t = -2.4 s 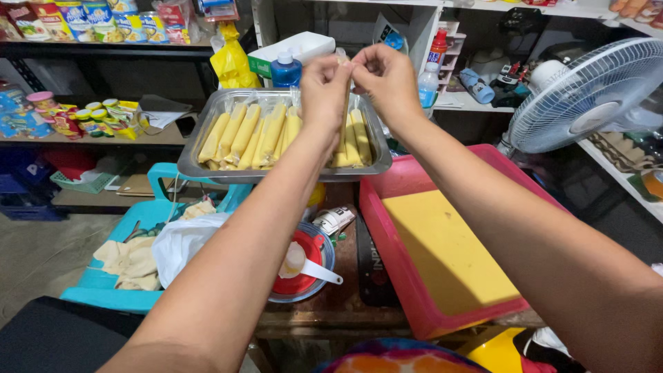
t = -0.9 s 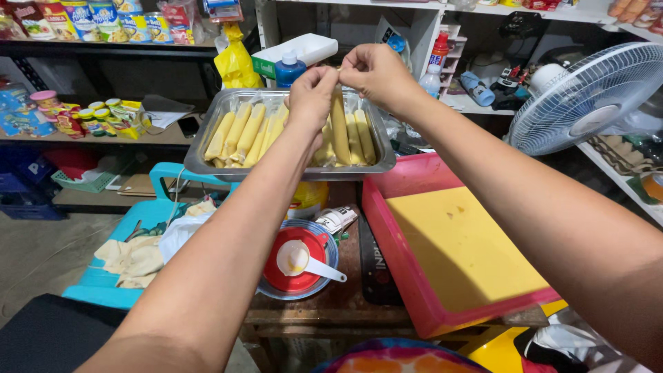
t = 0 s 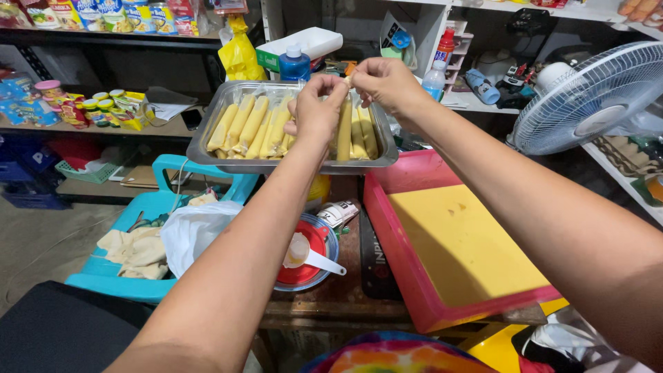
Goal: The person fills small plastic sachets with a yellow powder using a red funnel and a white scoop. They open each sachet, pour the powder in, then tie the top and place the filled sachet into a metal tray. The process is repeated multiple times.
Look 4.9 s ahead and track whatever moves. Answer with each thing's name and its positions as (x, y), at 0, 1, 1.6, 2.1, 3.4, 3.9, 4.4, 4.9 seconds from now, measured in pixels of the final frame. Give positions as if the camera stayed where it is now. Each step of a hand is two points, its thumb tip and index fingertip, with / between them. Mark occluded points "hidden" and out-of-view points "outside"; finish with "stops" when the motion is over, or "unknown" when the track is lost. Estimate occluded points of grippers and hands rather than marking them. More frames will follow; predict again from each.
right hand: (351, 77)/(356, 86) (351, 87)/(349, 86) (346, 86)/(351, 91) (346, 85)/(355, 91) (350, 85)/(346, 81) (345, 90)/(349, 91) (352, 57)/(356, 75) (345, 67)/(345, 71)

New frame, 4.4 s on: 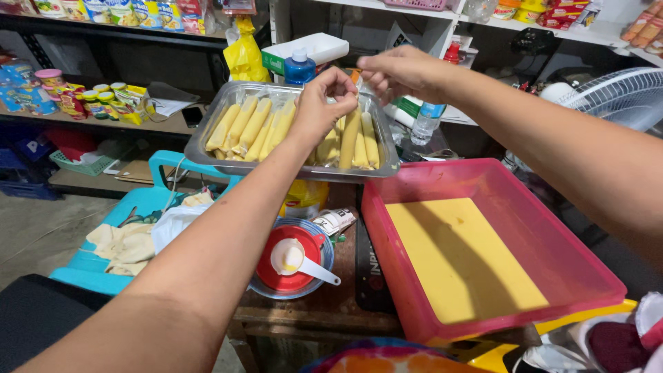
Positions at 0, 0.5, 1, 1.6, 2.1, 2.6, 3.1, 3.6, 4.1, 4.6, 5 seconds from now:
filled yellow sachet: (350, 137) (349, 136) (348, 137) (350, 138) (296, 68) hidden hidden hidden hidden hidden hidden
clear plastic sachet: hidden hidden hidden hidden hidden hidden hidden (198, 215) (316, 148) (415, 161) (410, 186)
left hand: (355, 98)/(351, 92) (364, 93)/(354, 91) (359, 94)/(350, 91) (362, 99)/(350, 94) (306, 87)/(299, 76) (229, 84)/(205, 72) (204, 197)/(189, 190) (204, 187)/(202, 194) (293, 144)/(305, 148) (385, 193)/(379, 205) (305, 208)/(313, 195)
right hand: (362, 63)/(365, 81) (355, 72)/(355, 77) (358, 71)/(361, 87) (360, 66)/(355, 69) (363, 55)/(363, 65) (226, 216)/(217, 217) (213, 269)/(211, 262) (205, 241)/(213, 242) (336, 126)/(334, 144) (469, 124)/(458, 127) (505, 173)/(496, 175)

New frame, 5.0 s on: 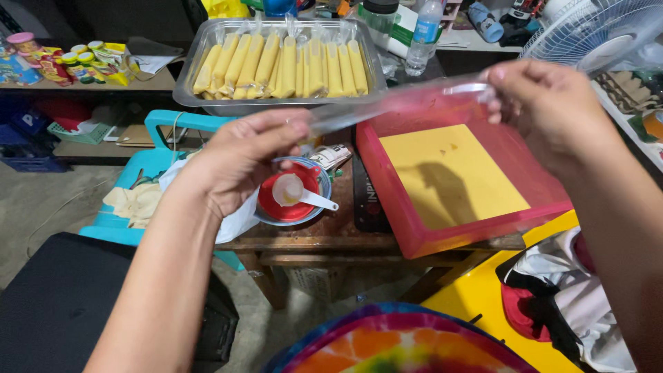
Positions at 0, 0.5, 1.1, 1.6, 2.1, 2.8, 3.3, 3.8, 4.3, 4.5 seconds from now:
clear plastic sachet: (399, 102) (365, 189) (366, 165) (379, 142) (377, 141) (371, 165) (354, 150) (364, 158) (371, 163) (372, 179)
left hand: (295, 132)/(303, 121) (351, 124)/(348, 91) (364, 82)/(376, 98) (363, 61)/(382, 78) (372, 81)/(371, 76) (347, 112)/(341, 121) (354, 119)/(362, 124) (367, 128)/(368, 139) (370, 140)/(376, 144) (372, 157)/(370, 169)
right hand: (495, 78)/(486, 84) (372, 120)/(361, 131) (378, 84)/(376, 111) (381, 63)/(385, 98) (412, 76)/(388, 91) (374, 105)/(374, 109) (375, 119)/(371, 123) (372, 138)/(372, 137) (388, 140)/(383, 147) (381, 159)/(381, 173)

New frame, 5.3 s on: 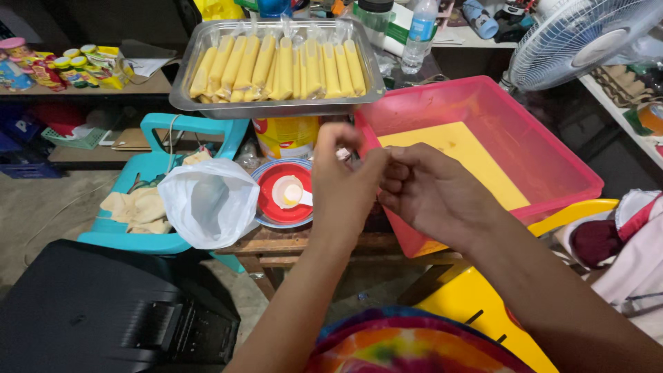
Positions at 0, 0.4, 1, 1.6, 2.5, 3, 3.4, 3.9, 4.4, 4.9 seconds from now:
clear plastic sachet: (381, 176) (378, 193) (314, 191) (243, 198) (285, 198) (297, 193) (304, 190) (373, 192) (433, 210) (450, 196)
red funnel: (286, 193) (286, 193) (286, 193) (290, 187) (323, 130) (321, 116) (323, 129) (399, 134) (451, 140) (464, 115)
white scoop: (291, 193) (291, 193) (291, 193) (291, 193) (319, 135) (320, 121) (327, 134) (459, 138) (526, 172) (505, 146)
left hand: (380, 155)/(361, 148) (377, 176)/(371, 160) (315, 180)/(316, 172) (243, 187)/(238, 168) (285, 184)/(282, 175) (299, 179)/(296, 170) (310, 172)/(308, 164) (381, 170)/(373, 167) (445, 172)/(445, 176) (460, 151)/(458, 157)
right hand: (401, 152)/(397, 162) (396, 153)/(392, 161) (340, 140)/(336, 148) (312, 172)/(312, 168) (352, 120)/(359, 134) (352, 107)/(360, 120) (351, 117)/(358, 129) (442, 133)/(458, 159) (519, 176)/(527, 181) (500, 145)/(501, 159)

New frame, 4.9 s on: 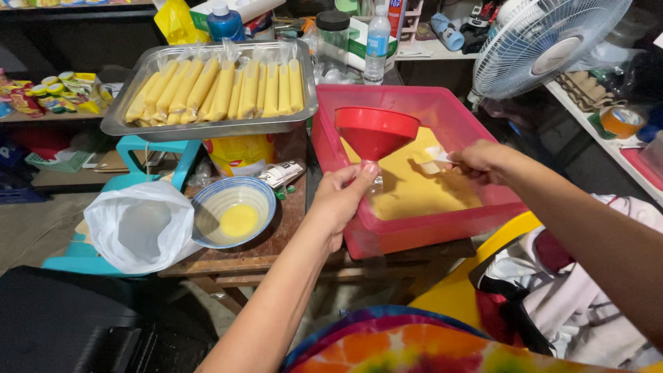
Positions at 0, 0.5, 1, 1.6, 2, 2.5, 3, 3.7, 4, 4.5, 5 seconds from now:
clear plastic sachet: (371, 212) (377, 208) (377, 212) (370, 207) (367, 211) (372, 206) (383, 204) (394, 196) (386, 200) (378, 203) (346, 224)
red funnel: (375, 133) (383, 124) (383, 125) (372, 125) (369, 128) (374, 123) (393, 121) (411, 107) (407, 106) (396, 113) (347, 154)
white scoop: (435, 160) (465, 197) (387, 197) (380, 195) (383, 193) (382, 177) (495, 196) (449, 166) (436, 144) (437, 134) (420, 107)
left hand: (374, 168)/(380, 173) (380, 161)/(389, 168) (381, 161)/(390, 172) (372, 162)/(383, 176) (369, 163)/(380, 174) (371, 161)/(384, 171) (385, 159)/(391, 171) (401, 142)/(399, 152) (397, 144)/(388, 149) (386, 149)/(380, 154) (346, 186)/(351, 185)
right hand: (449, 157)/(451, 170) (478, 194)/(493, 187) (417, 191)/(420, 193) (387, 200)/(388, 195) (408, 192)/(409, 195) (386, 180)/(394, 182) (494, 184)/(508, 191) (465, 170)/(459, 175) (440, 148)/(442, 151) (436, 138)/(436, 143) (445, 119)/(436, 132)

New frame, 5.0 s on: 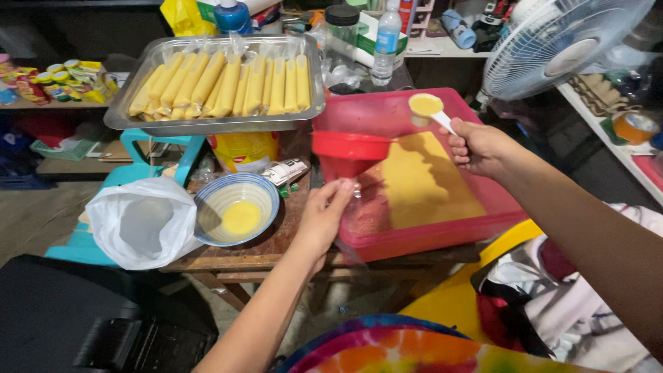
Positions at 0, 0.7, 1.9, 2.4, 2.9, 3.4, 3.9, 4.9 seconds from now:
clear plastic sachet: (347, 226) (336, 227) (314, 203) (311, 202) (311, 203) (317, 203) (304, 200) (228, 254)
red funnel: (350, 153) (344, 144) (309, 118) (308, 121) (307, 124) (315, 123) (295, 115) (251, 128)
white scoop: (429, 109) (391, 90) (397, 127) (395, 171) (388, 158) (345, 62) (303, 94) (279, 111)
left hand: (348, 186)/(353, 185) (340, 186)/(333, 187) (311, 160)/(318, 155) (310, 165)/(315, 151) (311, 167)/(315, 156) (317, 166)/(322, 158) (299, 160)/(307, 150) (226, 220)/(235, 206)
right hand: (453, 119)/(443, 132) (443, 97)/(432, 121) (418, 130)/(422, 144) (418, 172)/(421, 181) (421, 158)/(420, 172) (403, 78)/(405, 71) (357, 62)/(368, 110) (283, 107)/(281, 121)

